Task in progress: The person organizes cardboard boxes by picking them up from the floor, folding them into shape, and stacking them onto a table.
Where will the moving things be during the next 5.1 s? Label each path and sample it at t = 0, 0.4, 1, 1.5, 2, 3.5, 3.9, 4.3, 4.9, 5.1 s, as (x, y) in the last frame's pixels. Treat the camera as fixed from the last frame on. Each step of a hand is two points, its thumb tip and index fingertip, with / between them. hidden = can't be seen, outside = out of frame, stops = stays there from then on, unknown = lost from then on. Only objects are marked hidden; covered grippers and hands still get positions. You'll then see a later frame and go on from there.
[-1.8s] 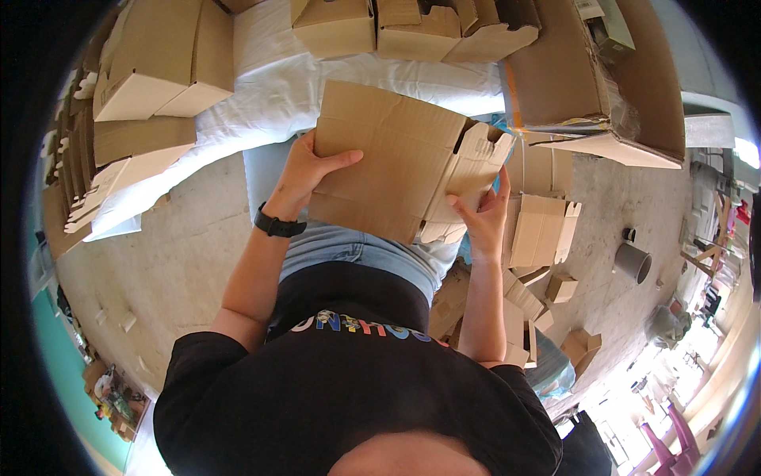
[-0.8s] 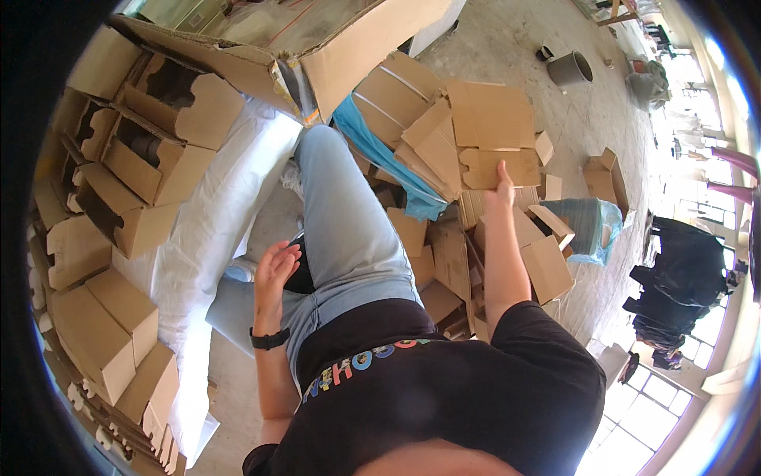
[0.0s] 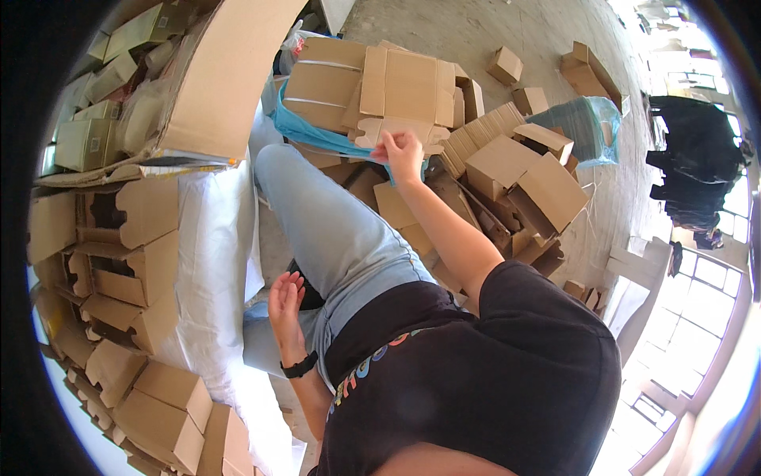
brown cardboard box: (548, 195) (548, 195) (548, 195) (548, 195) (548, 195) (369, 226) (319, 254) (326, 265) (300, 261) (300, 267)
left hand: (290, 284)/(289, 273) (296, 273)/(293, 263) (306, 256)/(303, 247) (293, 266)/(291, 257) (287, 270)/(284, 259) (300, 259)/(282, 229) (260, 287)/(257, 269) (257, 295)/(221, 293) (257, 303)/(266, 314) (259, 306)/(267, 309)
right hand: (387, 132)/(395, 130) (391, 120)/(401, 91) (385, 126)/(396, 95) (385, 118)/(397, 85) (419, 114)/(440, 89) (366, 194)/(358, 191) (335, 224)/(326, 217) (328, 229)/(327, 225) (328, 211)/(313, 215) (323, 250)/(311, 225)

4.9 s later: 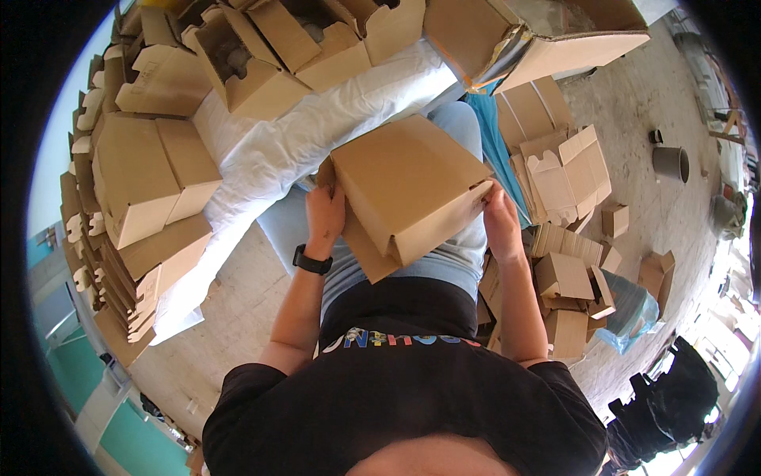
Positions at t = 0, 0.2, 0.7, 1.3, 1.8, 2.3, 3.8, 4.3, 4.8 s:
brown cardboard box: (407, 193) (401, 196) (395, 193) (406, 192) (424, 185) (425, 179) (502, 226) (509, 244) (503, 226)
left hand: (339, 183)/(332, 199) (332, 187)/(334, 196) (299, 168)/(334, 162) (340, 182)/(353, 172) (362, 192)/(367, 180) (371, 202)/(370, 183) (453, 213)/(453, 196) (462, 218)/(464, 200) (440, 205)/(439, 189)
right hand: (495, 188)/(472, 178) (465, 207)/(467, 183) (466, 210)/(471, 185) (481, 185)/(492, 158) (453, 213)/(480, 181) (463, 217)/(480, 183) (498, 270)/(532, 253) (518, 276)/(524, 259) (504, 262)/(511, 245)

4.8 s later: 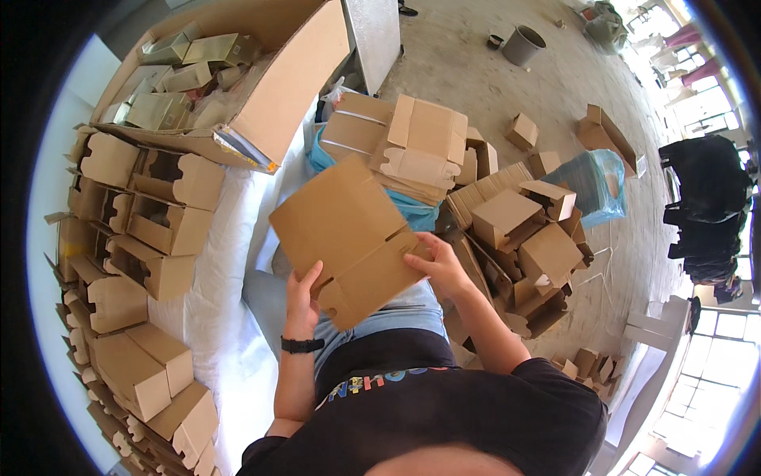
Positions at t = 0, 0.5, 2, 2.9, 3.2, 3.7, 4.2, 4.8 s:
brown cardboard box: (348, 240) (424, 144) stops
brown cardboard box: (507, 220) (507, 220) (507, 220) (476, 204) (389, 224) (346, 252) (347, 247) (356, 236)
left hand: (319, 263)/(316, 253) (306, 282)/(307, 272) (321, 268)/(324, 260) (326, 263)/(332, 254) (323, 256)/(320, 235) (301, 275)/(288, 259) (307, 283)/(293, 268) (319, 285)/(297, 254)
right hand: (407, 259)/(406, 241) (446, 167)/(454, 165) (475, 199)/(501, 204) (509, 225)/(498, 216) (437, 224)/(422, 223) (382, 236)/(384, 235) (338, 291)/(328, 250) (364, 280)/(341, 243)

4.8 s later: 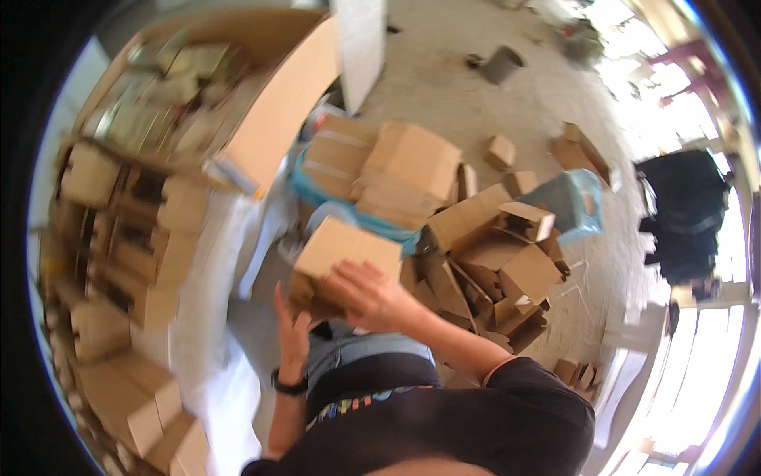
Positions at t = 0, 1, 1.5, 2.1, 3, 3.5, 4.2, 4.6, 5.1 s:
brown cardboard box: (345, 268) (347, 300) (342, 298) (352, 290) (347, 292) (358, 299) (377, 309) (354, 289) (329, 271)
left hand: (306, 315)/(282, 283) (319, 319)/(301, 284) (291, 308)/(288, 296) (288, 305)/(282, 285) (321, 338)/(299, 297) (328, 345)/(299, 292) (332, 339)/(326, 304) (324, 327)/(319, 310) (299, 300)/(303, 290)
right hand: (353, 311)/(331, 276) (363, 316)/(340, 279) (393, 283)/(380, 273) (413, 244)/(407, 243) (426, 265)/(393, 268) (430, 274)/(406, 261) (504, 238)/(475, 249) (491, 221)/(471, 220) (392, 258)/(400, 232)

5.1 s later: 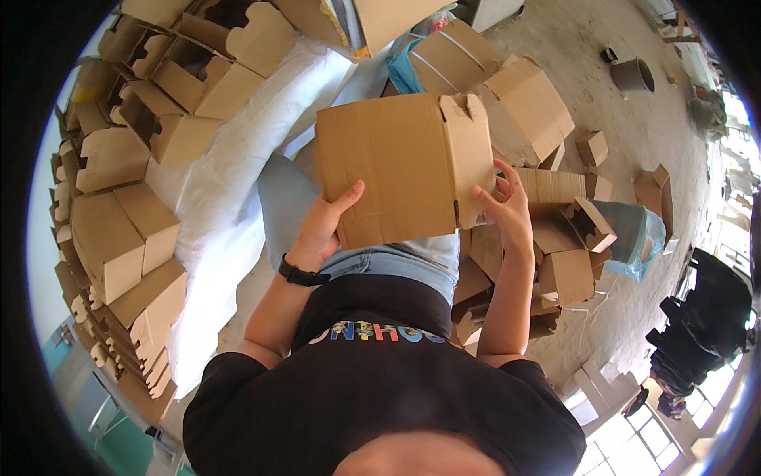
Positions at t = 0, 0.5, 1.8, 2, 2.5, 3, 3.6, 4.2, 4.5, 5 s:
brown cardboard box: (527, 109) (527, 109) (527, 109) (510, 114) (529, 129) hidden hidden hidden hidden hidden
brown cardboard box: (404, 167) (418, 167) (405, 156) (412, 157) (493, 97) (493, 108) (497, 112) (495, 112) (500, 113) (499, 106)
left hand: (358, 182)/(363, 174) (356, 183)/(372, 181) (348, 189)/(345, 175) (358, 189)/(358, 175) (470, 125)/(469, 120) (467, 140)/(454, 150) (472, 139)/(497, 106) (470, 140)/(495, 108) (476, 131)/(494, 101) (489, 105)/(468, 89)
right hand: (475, 186)/(491, 164) (468, 191)/(487, 179) (492, 121)/(509, 109) (484, 136)/(494, 120) (516, 134)/(506, 125) (499, 137)/(512, 106) (488, 148)/(507, 106) (486, 146)/(507, 110) (512, 143)/(537, 153) (506, 130)/(513, 142)

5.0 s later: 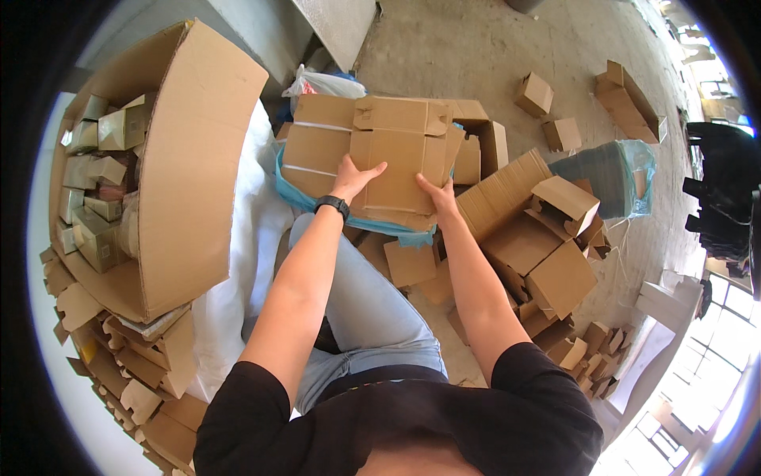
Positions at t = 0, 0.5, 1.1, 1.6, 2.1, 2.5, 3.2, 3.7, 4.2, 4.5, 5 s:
brown cardboard box: (398, 155) (372, 165) (394, 226) (393, 221) (347, 306) (344, 315) (323, 323) (345, 311) (367, 290) (432, 204) (534, 183)
stack of flattened cardboard boxes: (402, 163) (374, 169) (410, 210) (399, 220) (357, 316) (363, 330) (340, 337) (358, 329) (375, 315) (436, 233) (524, 205)
left hand: (384, 168)/(360, 157) (352, 191)/(349, 169) (365, 211)/(355, 172) (360, 243)/(345, 204) (309, 333)/(303, 298) (293, 340)/(291, 313) (294, 345)/(278, 323) (318, 333)/(303, 310) (330, 308)/(320, 279) (296, 289)/(292, 262) (318, 311)/(320, 298)
right hand: (418, 179)/(438, 174) (403, 207)/(433, 178) (445, 214)/(444, 191) (429, 258)/(446, 226) (406, 316)/(408, 282) (398, 313)/(394, 292) (373, 353)/(375, 299) (394, 334)/(398, 293) (415, 310)/(417, 277) (467, 253)/(471, 232) (536, 232)/(524, 220)

